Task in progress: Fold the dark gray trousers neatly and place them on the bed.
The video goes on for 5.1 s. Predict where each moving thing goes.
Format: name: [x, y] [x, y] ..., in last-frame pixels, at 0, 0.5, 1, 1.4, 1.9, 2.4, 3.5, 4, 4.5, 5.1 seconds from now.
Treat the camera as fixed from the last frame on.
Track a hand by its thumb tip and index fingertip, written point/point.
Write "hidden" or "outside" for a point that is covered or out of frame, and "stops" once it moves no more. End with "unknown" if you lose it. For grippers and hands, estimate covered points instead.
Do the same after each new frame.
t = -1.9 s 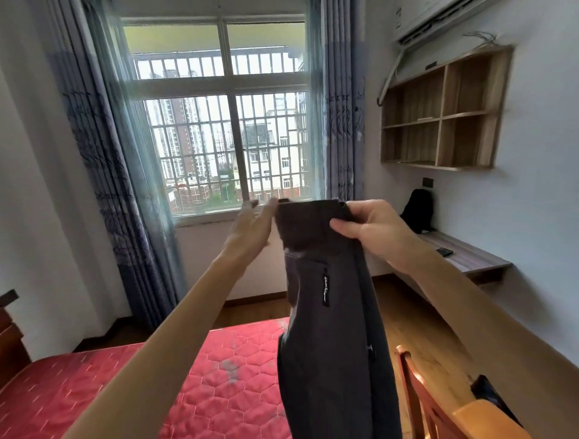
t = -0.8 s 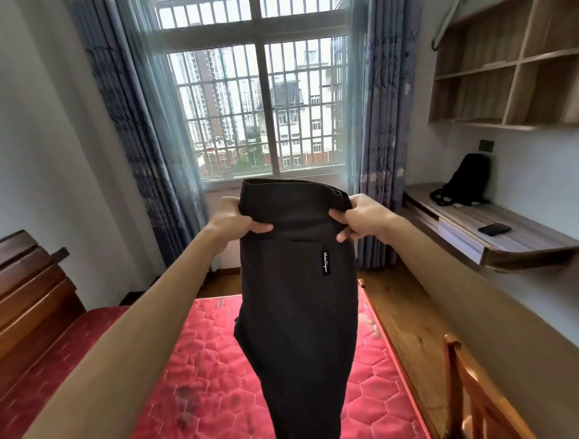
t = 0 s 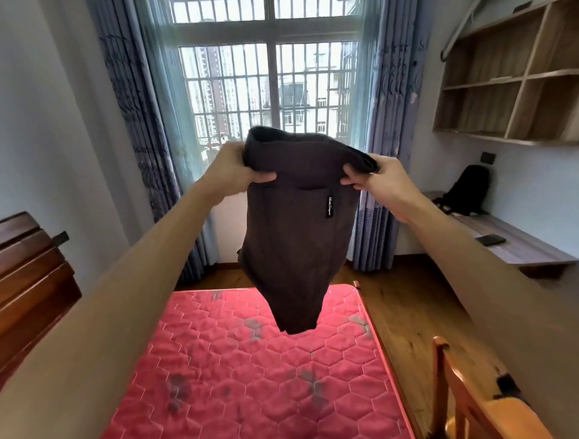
dark gray trousers: [299, 226] outside outside outside outside outside outside outside outside outside
left hand: [271, 177]/[268, 163] outside outside outside outside outside outside outside outside outside
right hand: [344, 170]/[343, 162] outside outside outside outside outside outside outside outside outside

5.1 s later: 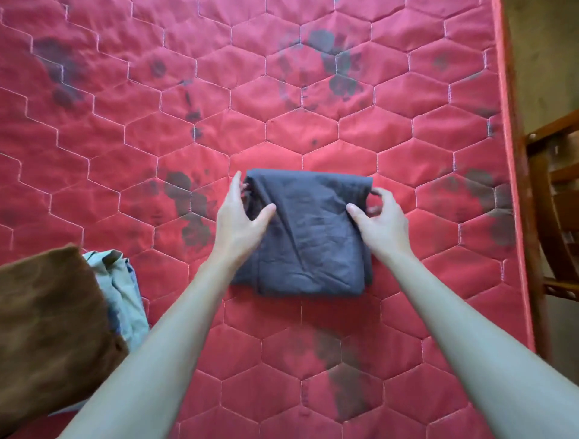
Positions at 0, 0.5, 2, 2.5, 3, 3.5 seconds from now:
dark gray trousers: [308, 234] [301, 223] [206, 305] outside [29, 342] outside
stack of folded brown, cream and gray clothes: [59, 330] [59, 330] [59, 330] [59, 330] outside outside
left hand: [276, 207]/[243, 175] [302, 185]/[300, 158] [150, 299]/[157, 277] outside outside outside
right hand: [349, 207]/[365, 195] [310, 204]/[317, 174] [228, 327]/[237, 304] outside/[44, 334] [39, 344]/[89, 319] outside/[44, 340]

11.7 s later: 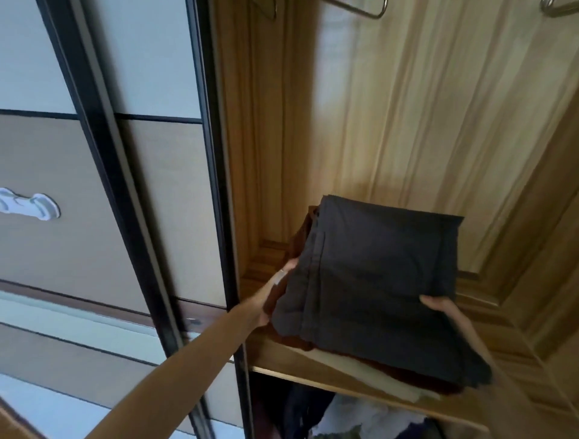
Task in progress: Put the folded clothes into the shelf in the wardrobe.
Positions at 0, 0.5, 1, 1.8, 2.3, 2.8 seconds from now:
dark gray trousers: hidden hidden [299, 292] [289, 258] [294, 236] [297, 231]
stack of folded brown, cream and gray clothes: hidden hidden [295, 349] [286, 304] [292, 275] [300, 272]

